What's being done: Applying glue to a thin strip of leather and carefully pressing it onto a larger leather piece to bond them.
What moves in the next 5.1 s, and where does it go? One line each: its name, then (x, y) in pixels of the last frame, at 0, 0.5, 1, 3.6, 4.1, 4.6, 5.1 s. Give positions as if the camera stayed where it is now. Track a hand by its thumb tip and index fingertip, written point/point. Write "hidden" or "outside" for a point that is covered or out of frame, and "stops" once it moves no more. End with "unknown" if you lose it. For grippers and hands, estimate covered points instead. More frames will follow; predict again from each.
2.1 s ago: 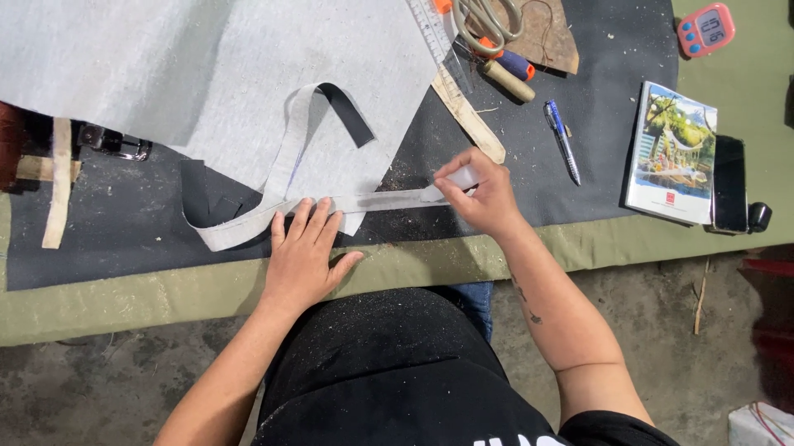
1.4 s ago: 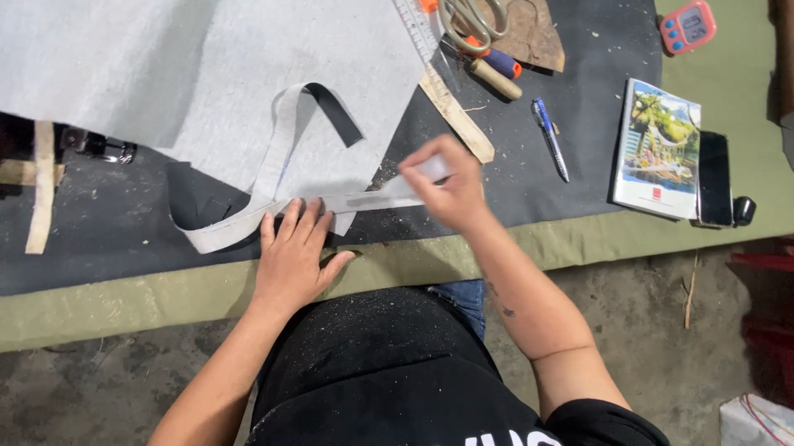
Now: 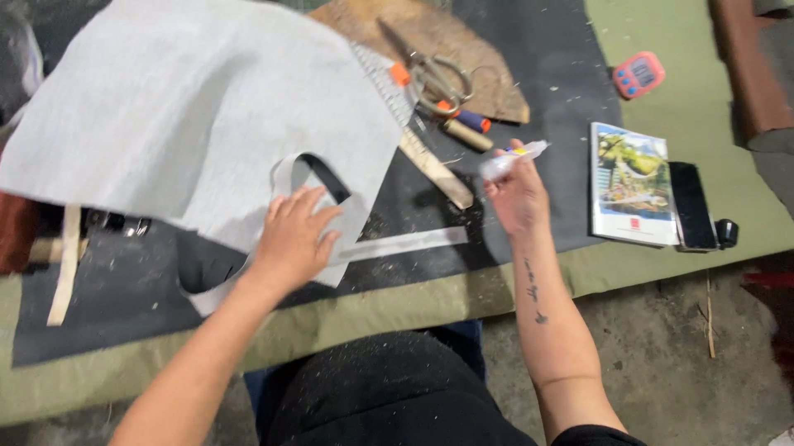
small translucent glue bottle: (512, 159) (524, 90) (529, 100) (557, 58) stops
black leather strip with pale backing: (284, 176) (286, 168) (295, 152) (184, 251) (244, 232) (322, 248) (436, 252)
left hand: (334, 234)/(337, 213) (319, 188)/(330, 182) (284, 139)/(284, 134) (54, 244)/(58, 221) (187, 231)/(191, 207) (317, 267)/(307, 264) (428, 259)/(416, 260)
right hand: (516, 154)/(509, 146) (502, 101)/(515, 90) (500, 102)/(521, 83) (550, 37)/(598, 29) (480, 224)/(483, 220) (423, 262)/(414, 229) (462, 260)/(462, 240)

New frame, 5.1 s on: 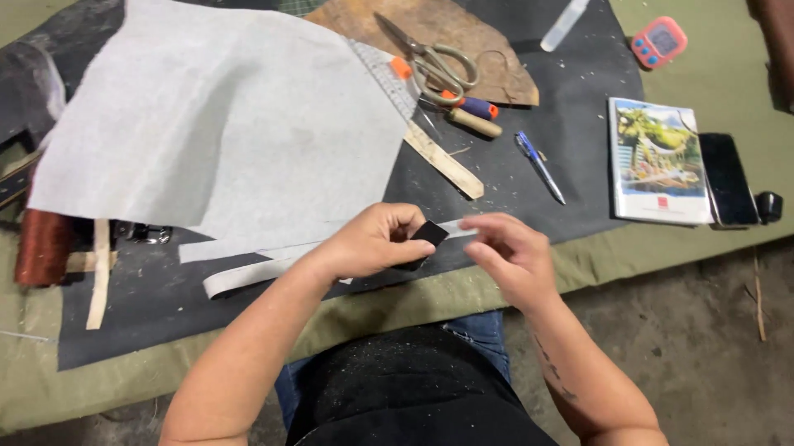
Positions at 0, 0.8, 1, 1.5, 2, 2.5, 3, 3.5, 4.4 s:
black leather strip with pale backing: (424, 235) (352, 286) (375, 307) (325, 327) outside (195, 415) (202, 435) (359, 261) (395, 243)
left hand: (428, 246)/(416, 247) (356, 293)/(360, 296) (378, 313)/(379, 311) (182, 373)/(179, 372) outside/(184, 401) outside/(198, 445) (247, 418)/(228, 401) (342, 274)/(346, 275) (385, 240)/(383, 248)
right hand: (463, 245)/(462, 225) (439, 319)/(432, 279) (395, 305)/(396, 298) (472, 291)/(478, 294) outside (174, 370)/(193, 352) outside (461, 223)/(459, 214) (477, 222)/(477, 213)

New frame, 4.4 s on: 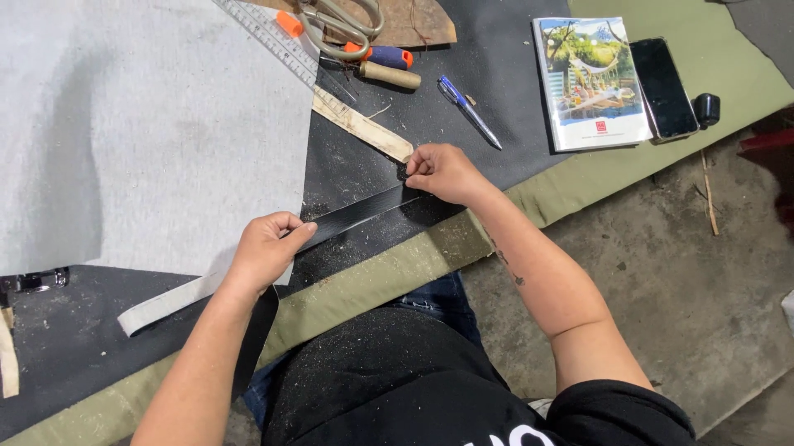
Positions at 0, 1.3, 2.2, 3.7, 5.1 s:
right hand: (411, 184)/(410, 175) (410, 187)/(412, 178) (411, 190)/(413, 183) (385, 240)/(377, 209) (341, 274)/(354, 217)

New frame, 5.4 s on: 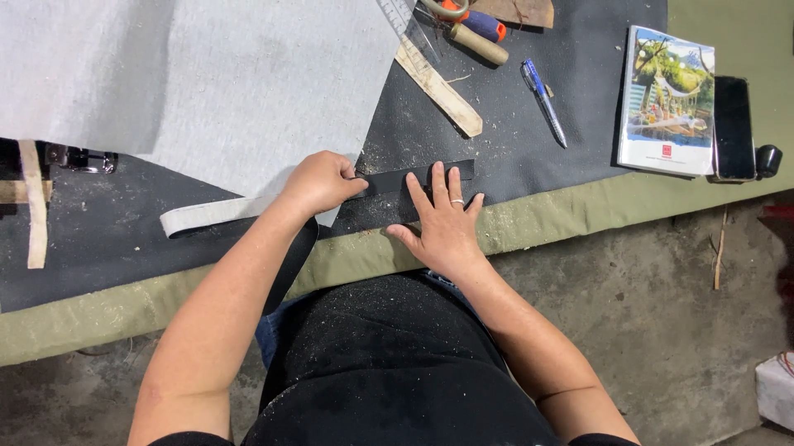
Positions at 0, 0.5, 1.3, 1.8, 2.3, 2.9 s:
black leather strip with pale backing: (375, 183) (370, 183) (377, 181) (378, 180) (362, 182) (388, 173)
left hand: (360, 186)/(351, 192) (362, 183)/(349, 192) (359, 185)/(348, 193) (359, 187)/(347, 190) (345, 191)/(329, 178) (372, 191)/(369, 167)
right hand: (387, 229)/(411, 177) (358, 237)/(381, 180) (430, 199)/(453, 169) (450, 177)/(458, 148) (451, 178)/(465, 155) (449, 176)/(460, 164)

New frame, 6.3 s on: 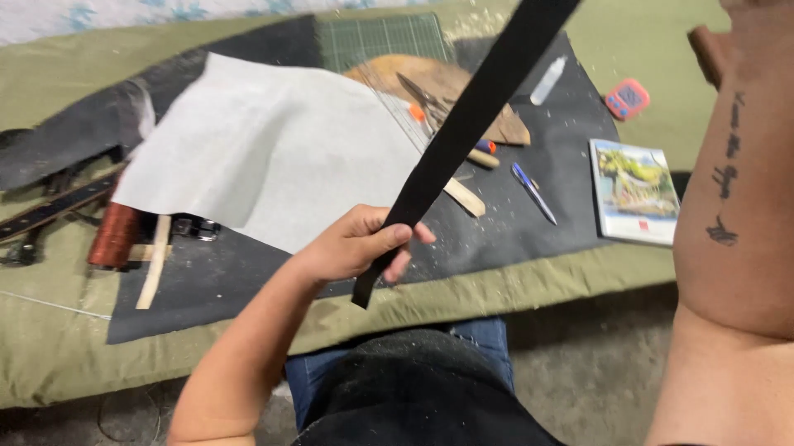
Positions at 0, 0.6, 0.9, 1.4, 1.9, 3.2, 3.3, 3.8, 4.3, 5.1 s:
black leather strip with pale backing: (457, 136) (478, 288) (464, 292) (439, 297) (445, 296) (425, 298) stops
leather strip with pale glue-coated side: (454, 141) (483, 285) (468, 289) (440, 296) (448, 294) (345, 304) (341, 309) stops
left hand: (409, 229)/(430, 240) (432, 300)/(424, 319) (416, 307)/(404, 328) (404, 307)/(392, 326) (405, 307)/(392, 326) (287, 328)/(290, 319) (287, 333)/(287, 317) (296, 326)/(283, 326) (290, 324)/(287, 330) (290, 325)/(286, 324)

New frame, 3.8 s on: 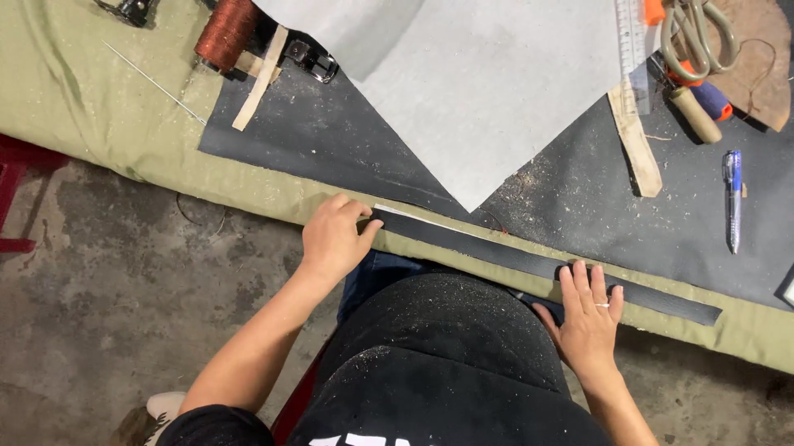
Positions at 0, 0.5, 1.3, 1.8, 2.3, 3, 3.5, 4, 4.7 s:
small translucent glue bottle: hidden hidden hidden hidden hidden outside (735, 290) (706, 357) (615, 353)
black leather strip with pale backing: (527, 261) (529, 264) (531, 264) (528, 260) (509, 261) (519, 266) (556, 267) (705, 299) outside
left hand: (379, 222)/(365, 215) (373, 217)/(367, 220) (374, 219)/(370, 215) (371, 216)/(369, 205) (368, 216)/(362, 211) (374, 225)/(372, 207) (435, 207)/(441, 194) (733, 257)/(756, 260) outside
right hand: (533, 303)/(563, 270) (533, 304)/(563, 270) (534, 302)/(559, 268) (536, 299)/(559, 265) outside outside (711, 304)/(724, 287) (707, 366)/(728, 364) (595, 359)/(622, 349)

